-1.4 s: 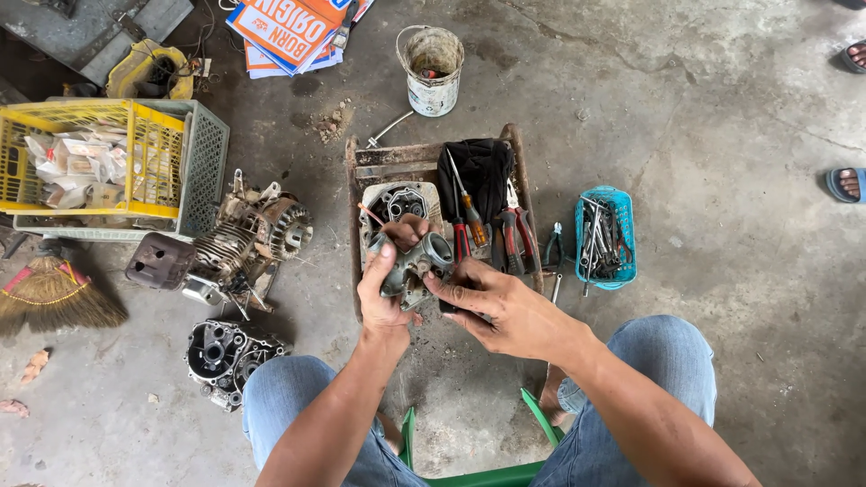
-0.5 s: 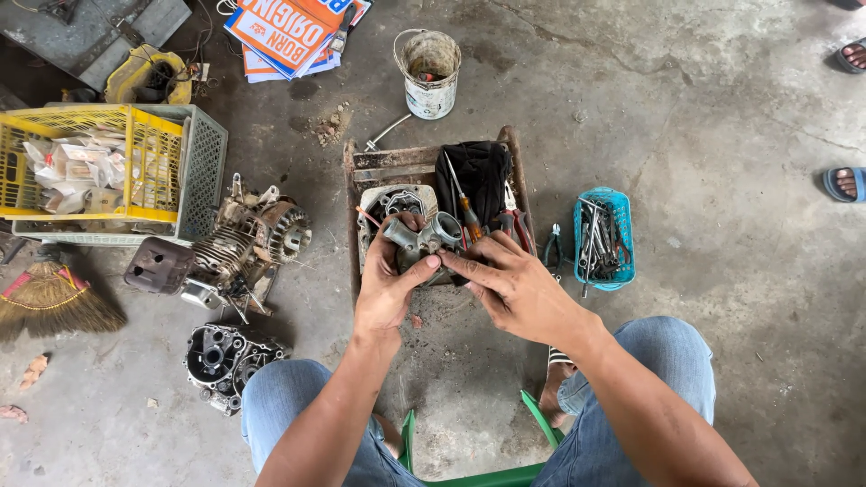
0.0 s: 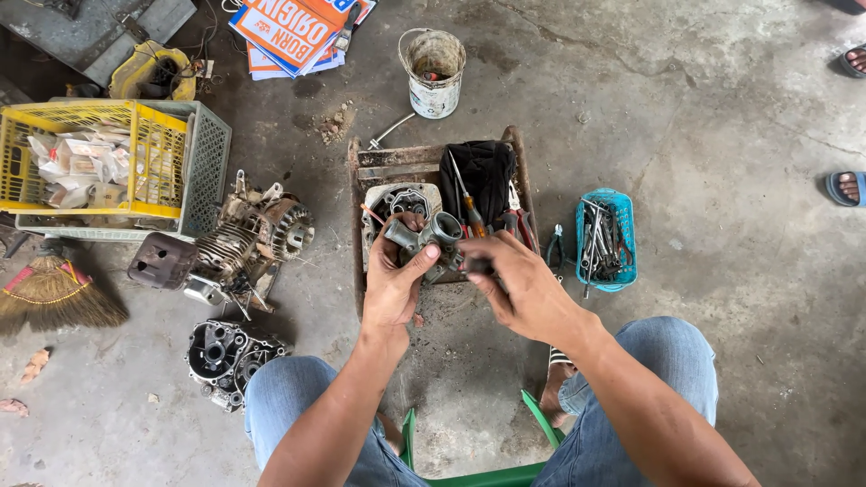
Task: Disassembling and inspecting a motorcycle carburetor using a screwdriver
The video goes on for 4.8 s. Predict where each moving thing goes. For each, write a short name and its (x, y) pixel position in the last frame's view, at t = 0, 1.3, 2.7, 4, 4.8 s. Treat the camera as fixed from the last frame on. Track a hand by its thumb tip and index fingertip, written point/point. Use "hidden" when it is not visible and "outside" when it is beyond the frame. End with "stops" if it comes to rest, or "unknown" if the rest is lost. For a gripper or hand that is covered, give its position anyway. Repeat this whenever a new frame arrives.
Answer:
small black intake manifold: (478, 265) (474, 264) (448, 272) (452, 267) (464, 269)
left hand: (439, 251)/(415, 235) (423, 242)/(405, 249) (425, 245)/(393, 236) (427, 250)/(402, 230) (439, 253)/(404, 226)
right hand: (477, 271)/(455, 247) (471, 273)/(479, 270) (449, 281)/(457, 292) (451, 281)/(454, 289) (460, 279)/(458, 274)

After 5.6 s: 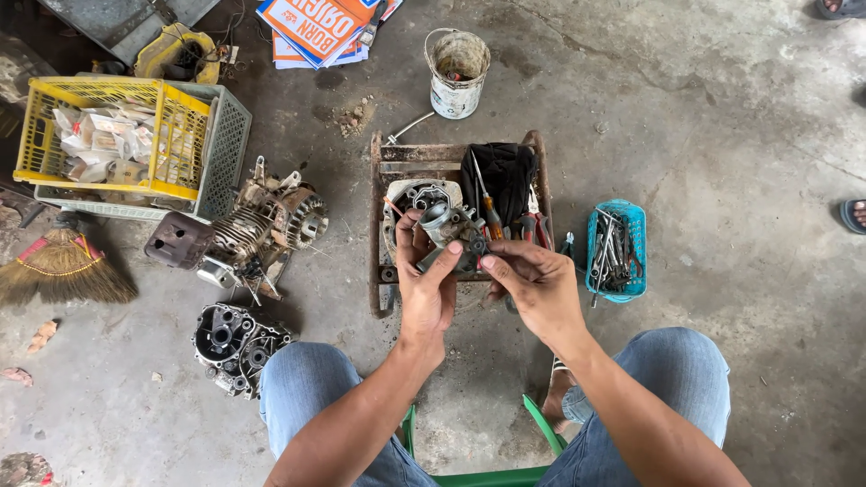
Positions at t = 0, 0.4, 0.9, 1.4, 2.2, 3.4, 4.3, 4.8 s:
grey metal carburetor: (451, 233) (453, 232) (453, 232) (448, 230) (445, 234) (435, 238) (441, 230) (349, 204)
small black intake manifold: (484, 253) (485, 249) (475, 253) (474, 250) (471, 262) (512, 226) (524, 222) (539, 186)
left hand: (458, 247)/(423, 217) (442, 243)/(424, 217) (450, 248)/(428, 220) (457, 249)/(426, 220) (456, 250)/(418, 220) (411, 235)/(426, 222) (451, 262)/(437, 208) (337, 206)/(335, 192)
right hand: (485, 263)/(488, 253) (488, 256)/(487, 240) (480, 263)/(482, 251) (481, 264)/(482, 255) (471, 272)/(478, 253) (519, 241)/(525, 229) (548, 219)/(542, 218) (513, 177)/(523, 185)

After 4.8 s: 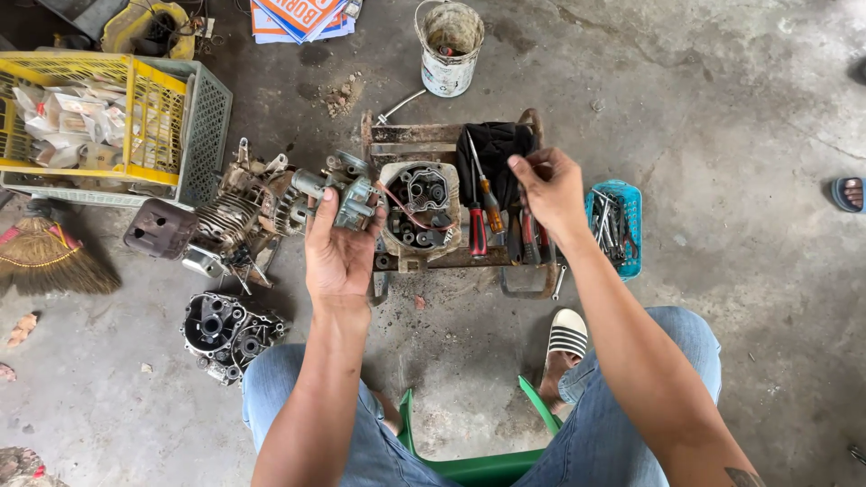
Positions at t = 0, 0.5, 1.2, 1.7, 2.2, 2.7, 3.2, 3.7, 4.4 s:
grey metal carburetor: (341, 192) (359, 198) (361, 200) (367, 200) (366, 200) (368, 199) (375, 198) (395, 208) (389, 201)
small black intake manifold: (540, 169) (451, 231) (522, 152) (466, 183) (470, 182) (482, 178) (437, 174) stops
left hand: (330, 195)/(326, 180) (367, 204)/(346, 175) (360, 208)/(346, 180) (365, 207)/(355, 183) (367, 206)/(356, 183) (369, 208)/(359, 185) (398, 230)/(366, 177) (424, 245)/(399, 191) (415, 241)/(379, 190)
right hand: (513, 161)/(523, 168) (447, 245)/(441, 233) (518, 152)/(524, 150) (462, 188)/(463, 180) (469, 186)/(464, 174) (473, 177)/(468, 168) (454, 186)/(428, 192) (450, 183)/(440, 188) (439, 195)/(436, 191)

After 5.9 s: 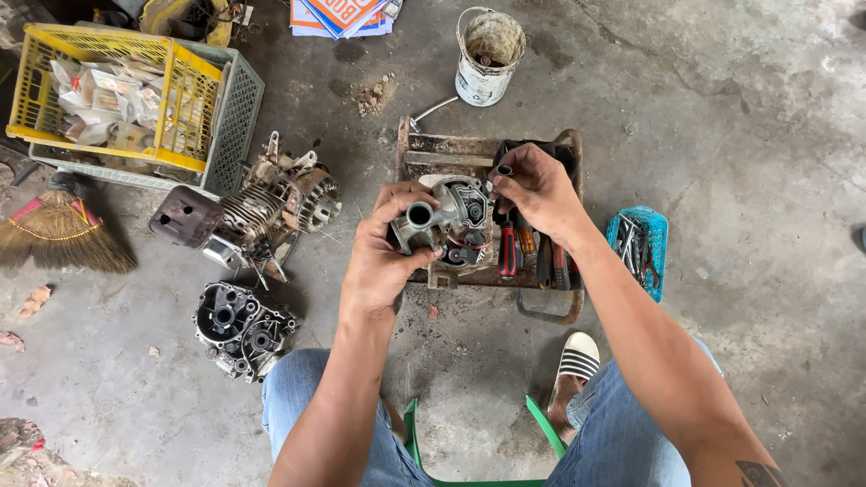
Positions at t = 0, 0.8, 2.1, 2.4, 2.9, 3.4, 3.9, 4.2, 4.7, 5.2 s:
grey metal carburetor: (429, 221) (419, 208) (407, 203) stops
small black intake manifold: (502, 176) (502, 170) (466, 203) (457, 194) (457, 194) (458, 192) (571, 165) (525, 224) (488, 249) (482, 242)
left hand: (450, 254)/(438, 210) (441, 244)/(415, 191) (376, 189)/(409, 193) stops
right hand: (495, 180)/(500, 168) (493, 181)/(497, 163) (456, 211)/(452, 192) (460, 210)/(449, 196) (466, 206)/(453, 198) (467, 208)/(448, 200) (555, 164)/(547, 160) (507, 232)/(512, 221) (463, 272)/(484, 232) (477, 264)/(489, 234)

